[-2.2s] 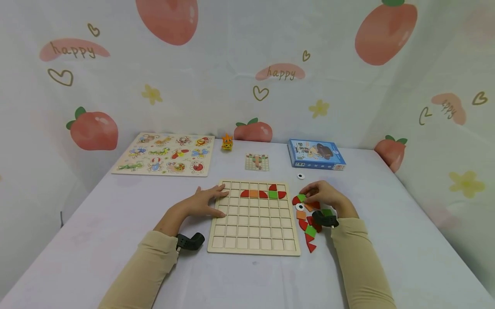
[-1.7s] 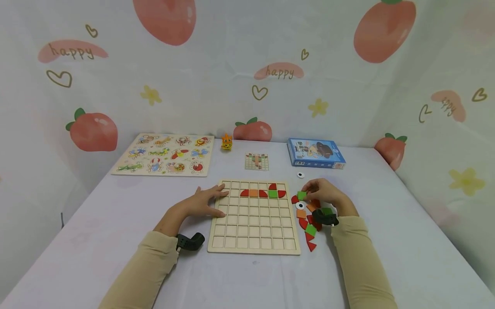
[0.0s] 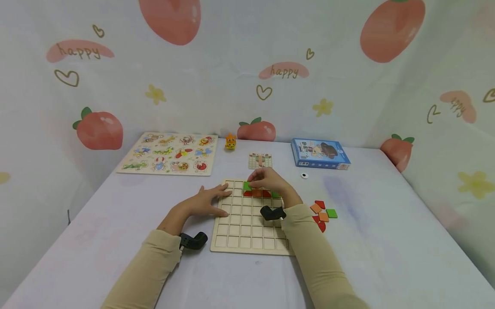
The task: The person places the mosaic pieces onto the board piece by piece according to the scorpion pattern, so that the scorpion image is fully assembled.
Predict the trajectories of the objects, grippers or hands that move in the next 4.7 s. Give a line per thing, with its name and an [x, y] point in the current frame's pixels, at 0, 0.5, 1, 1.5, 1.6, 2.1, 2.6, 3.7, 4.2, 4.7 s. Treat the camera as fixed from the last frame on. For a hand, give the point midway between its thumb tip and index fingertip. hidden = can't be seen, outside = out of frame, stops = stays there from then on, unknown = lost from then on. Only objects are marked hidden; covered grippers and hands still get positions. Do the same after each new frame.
green square tile: [247, 186] [238, 188] [237, 191] stops
right hand: [246, 184] [236, 187] [236, 190] [236, 190] [236, 189] [253, 187] [278, 189] [296, 201] stops

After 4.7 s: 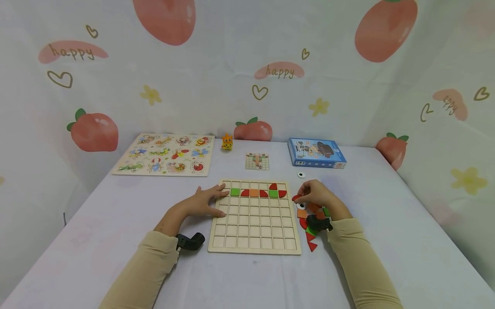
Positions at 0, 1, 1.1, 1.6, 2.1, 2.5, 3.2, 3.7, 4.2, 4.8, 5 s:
red quarter-circle tile: [296, 197] [297, 197] [297, 197] [298, 197] [298, 198] [298, 196] [293, 189] [269, 181] [250, 180] [238, 178] [239, 178]
right hand: [296, 200] [297, 200] [297, 200] [297, 200] [296, 200] [297, 197] [290, 188] [265, 182] [246, 179] [235, 175] [234, 176]

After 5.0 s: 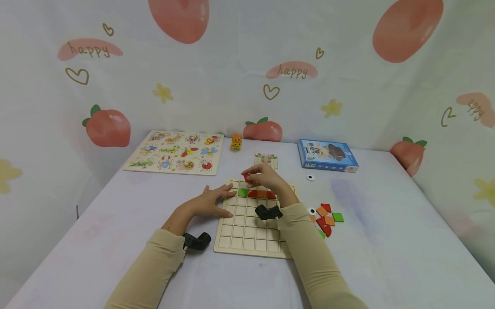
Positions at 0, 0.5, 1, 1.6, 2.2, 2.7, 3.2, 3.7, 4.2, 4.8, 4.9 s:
right hand: [242, 176] [241, 180] [239, 183] [240, 184] [251, 181] [283, 189] [311, 198] [322, 207] stops

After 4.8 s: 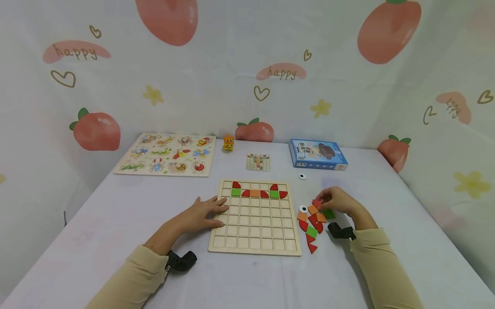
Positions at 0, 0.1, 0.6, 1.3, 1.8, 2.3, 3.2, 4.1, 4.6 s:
red quarter-circle tile: [317, 203] [317, 202] [300, 192] [238, 185] [229, 187] stops
right hand: [315, 207] [315, 206] [297, 192] [236, 184] [226, 186] [224, 188] [226, 189] [231, 187] [257, 188]

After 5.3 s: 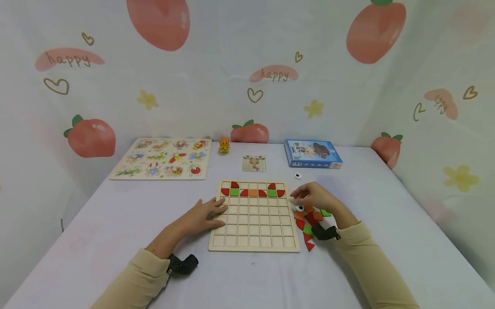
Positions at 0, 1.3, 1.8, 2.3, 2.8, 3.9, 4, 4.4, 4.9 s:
round white eye tile: [299, 208] [296, 206] [296, 204] [282, 195] [267, 184] [262, 185] stops
right hand: [290, 201] [295, 208] [293, 207] [278, 194] [263, 183] [258, 185] [259, 184] [272, 174] [290, 171]

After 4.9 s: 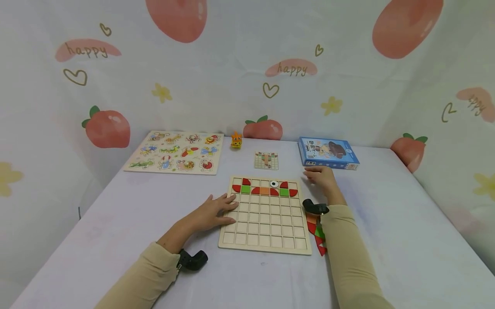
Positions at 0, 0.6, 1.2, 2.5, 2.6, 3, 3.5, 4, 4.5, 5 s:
round white eye tile: [312, 175] [312, 175] [306, 171] [259, 175] [258, 178] [255, 181] stops
right hand: [304, 170] [310, 175] [303, 172] [256, 173] [254, 175] [253, 180] [252, 181] [256, 182] [272, 184] [298, 191]

